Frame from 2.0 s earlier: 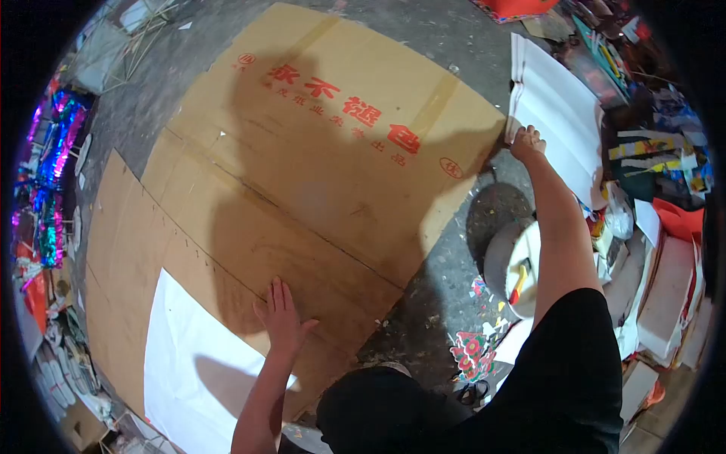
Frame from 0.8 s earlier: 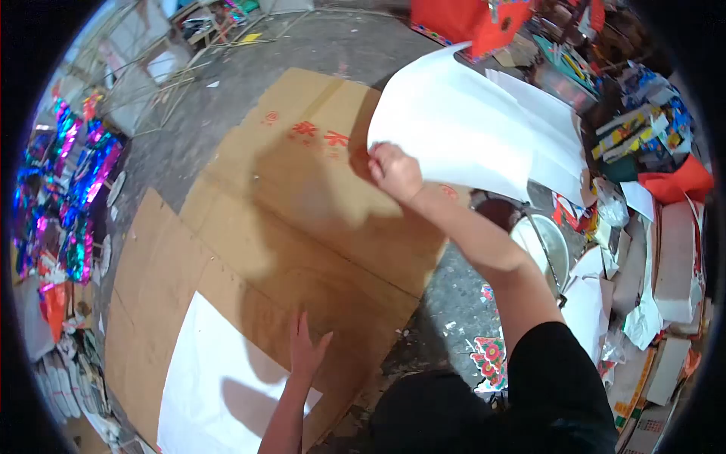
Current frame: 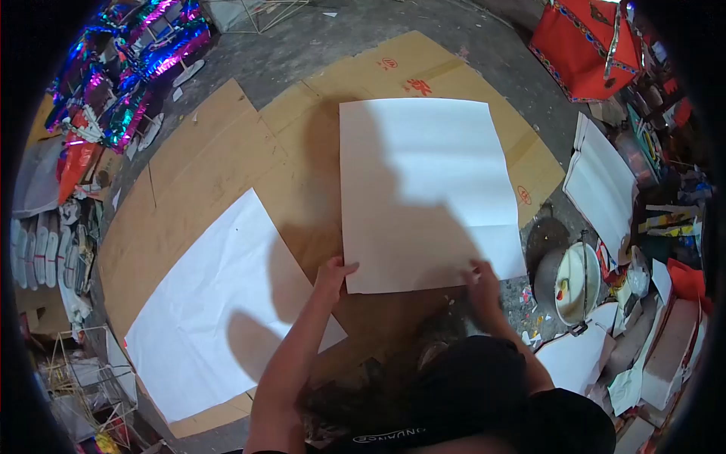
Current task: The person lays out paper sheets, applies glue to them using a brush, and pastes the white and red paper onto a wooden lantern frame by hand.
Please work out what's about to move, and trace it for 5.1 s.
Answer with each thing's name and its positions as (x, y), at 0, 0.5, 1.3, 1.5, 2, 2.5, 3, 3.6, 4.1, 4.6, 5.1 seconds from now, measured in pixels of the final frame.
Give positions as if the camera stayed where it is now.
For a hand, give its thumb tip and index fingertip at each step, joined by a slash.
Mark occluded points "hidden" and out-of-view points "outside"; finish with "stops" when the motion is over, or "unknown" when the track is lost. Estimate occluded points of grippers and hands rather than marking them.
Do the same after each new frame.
white paper sheet with red backing: (429, 193) (422, 190) (384, 200) (379, 205) (361, 220) (352, 231) (350, 234) (352, 231) (346, 233) (346, 227) (371, 219)
left hand: (357, 263)/(357, 259) (368, 277)/(368, 274) (330, 273)/(328, 265) (323, 284)/(320, 273) (307, 302)/(302, 289) (294, 315)/(290, 309) (297, 318)/(286, 313) (303, 328)/(302, 318) (309, 289)/(287, 274) (270, 215)/(246, 206) (313, 283)/(292, 257)
right hand: (463, 274)/(473, 263) (505, 198)/(511, 195) (479, 223)/(478, 220) (475, 227)/(475, 223) (460, 232)/(463, 223) (455, 239)/(458, 232) (458, 241)/(460, 236) (470, 242)/(475, 239) (374, 250)/(369, 233) (370, 250)/(365, 229) (376, 249)/(375, 232)

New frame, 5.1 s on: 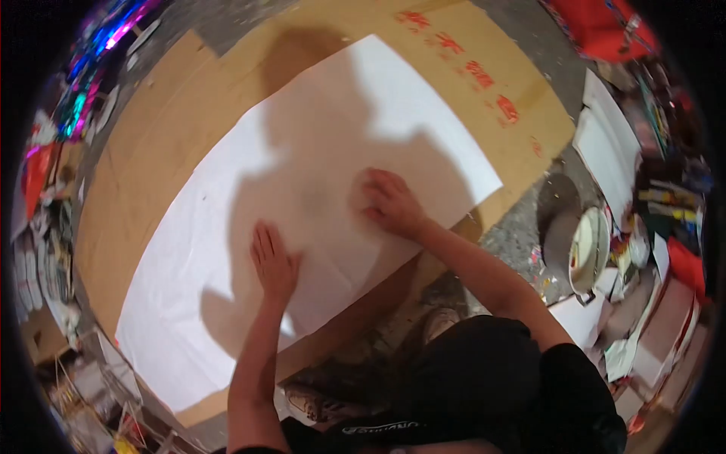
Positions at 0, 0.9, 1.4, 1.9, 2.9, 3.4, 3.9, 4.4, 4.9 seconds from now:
white paper sheet with red backing: (363, 170) (343, 172) (343, 168) (353, 167) (362, 161) (373, 160) stops
glue brush with red and yellow handle: hidden hidden hidden hidden hidden (586, 260) (577, 259) (589, 256) (325, 117)
left hand: (299, 253)/(271, 226) (283, 339)/(287, 331) (303, 320)/(298, 319) (291, 340)/(289, 335) (329, 307)/(326, 304) (326, 307)/(333, 307) (355, 308)/(356, 308) (249, 303)/(247, 296) (218, 326)/(197, 315)
right hand: (373, 208)/(371, 188) (476, 157)/(487, 148) (470, 155)/(479, 148) (500, 127)/(500, 122) (497, 129)/(500, 126) (511, 183)/(516, 173) (577, 265)/(577, 256) (581, 262)/(580, 255) (321, 101)/(327, 96)

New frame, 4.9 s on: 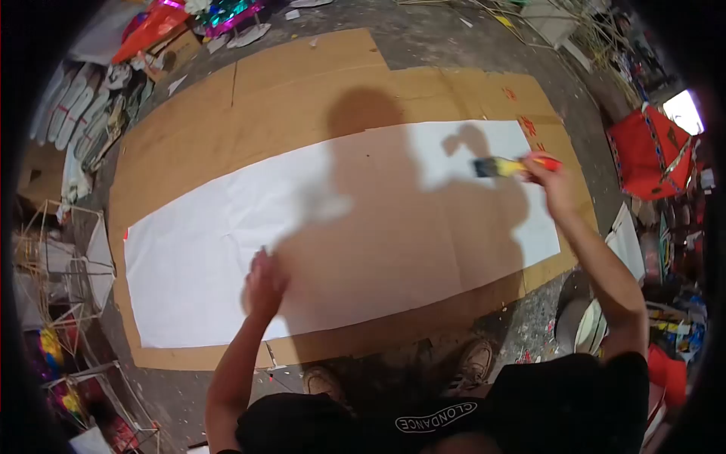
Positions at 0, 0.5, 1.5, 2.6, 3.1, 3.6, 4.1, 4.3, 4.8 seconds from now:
glue brush with red and yellow handle: (510, 167) (354, 159) (539, 277) (539, 265) (531, 285) (607, 323) (545, 152) (531, 123) (558, 191)
left hand: (284, 279)/(271, 257) (242, 302)/(227, 286) (315, 311)/(318, 290) (445, 283)/(455, 266) (468, 275)/(476, 257) (444, 240)/(446, 204) (444, 238)/(438, 201) (441, 237)/(434, 209) (443, 237)/(443, 194)
right hand: (529, 160)/(526, 158) (362, 148)/(363, 148) (540, 276)/(539, 268) (555, 262)/(553, 262) (537, 292)/(541, 289) (616, 326)/(614, 324) (550, 152)/(548, 153) (535, 123)/(534, 121) (564, 196)/(564, 192)

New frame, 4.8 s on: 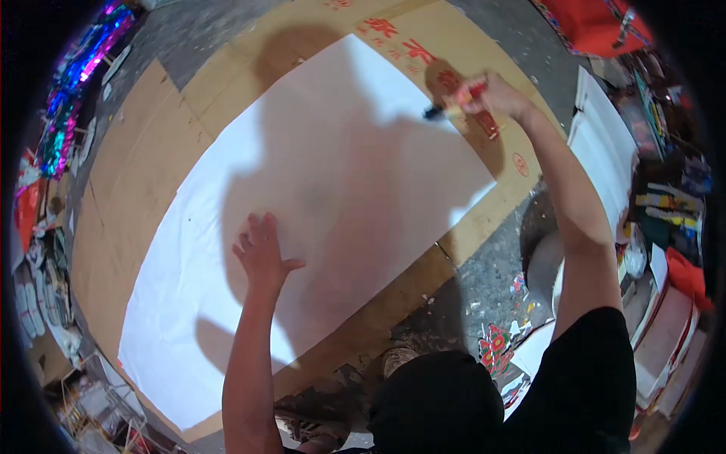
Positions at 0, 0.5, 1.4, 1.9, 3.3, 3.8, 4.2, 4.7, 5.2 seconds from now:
glue brush with red and yellow handle: (454, 101) (601, 280) (437, 90) (251, 118) (582, 303) (569, 313) (557, 213) (168, 208) (182, 216)
left hand: (296, 265)/(267, 216) (300, 280)/(277, 245) (374, 349)/(361, 351) (374, 350)/(366, 352) (369, 358)/(362, 343) (371, 357)/(365, 343) (340, 358)/(334, 345) (247, 332)/(225, 312) (170, 365)/(154, 350)
right hand: (465, 108)/(461, 101) (607, 291)/(608, 284) (468, 90)/(461, 88) (246, 120)/(250, 116) (597, 307)/(594, 307) (584, 320)/(579, 318) (583, 232)/(576, 227) (173, 182)/(177, 178) (182, 206)/(190, 201)

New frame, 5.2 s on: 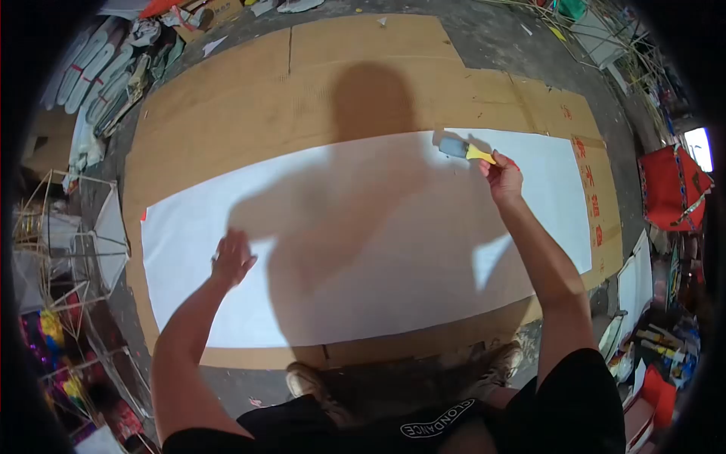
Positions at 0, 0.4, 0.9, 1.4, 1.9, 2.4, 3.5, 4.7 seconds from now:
glue brush with red and yellow handle: (474, 153) (456, 147) (284, 165) (145, 217) (133, 231) (134, 222) (194, 350) (400, 324)
left hand: (254, 260)/(243, 230) (202, 290)/(187, 279) (175, 337)/(167, 334) (169, 338)/(162, 339) (170, 338)/(162, 340) (169, 340)/(161, 340) (172, 343)/(164, 343) (295, 361)/(299, 340)
right hand: (495, 151)/(494, 153) (478, 149)/(478, 149) (283, 154)/(287, 152) (141, 212)/(143, 210) (140, 235)/(136, 236) (135, 225)/(132, 223) (206, 352)/(200, 357) (417, 321)/(416, 316)

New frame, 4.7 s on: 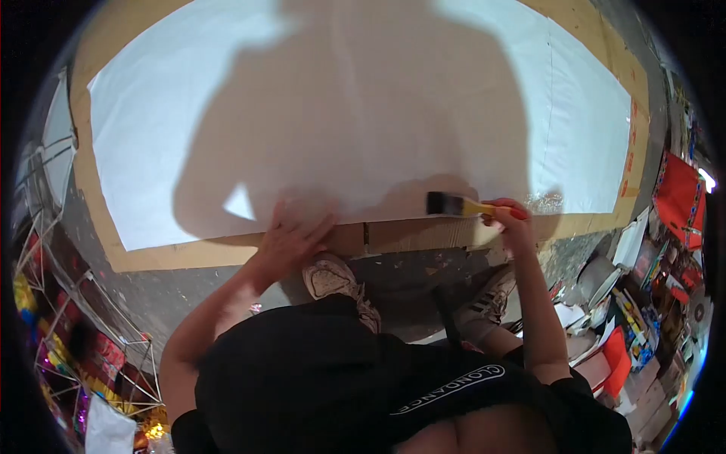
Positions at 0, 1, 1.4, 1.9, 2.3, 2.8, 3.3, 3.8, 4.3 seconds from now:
glue brush with red and yellow handle: (471, 208) (593, 257) (543, 224) (605, 218) (628, 277) hidden hidden hidden hidden
left hand: (319, 249)/(331, 218) (358, 240)/(387, 214) (463, 237)/(495, 214) (472, 237)/(491, 214) (520, 203)/(540, 180) (269, 108)/(232, 63) unknown
right hand: (496, 209)/(492, 202) (606, 261)/(605, 254) (555, 230)/(551, 222) (611, 219)/(608, 217) (619, 274)/(624, 273) (617, 277)/(631, 284) (657, 210)/(690, 184) (539, 236)/(559, 189) unknown

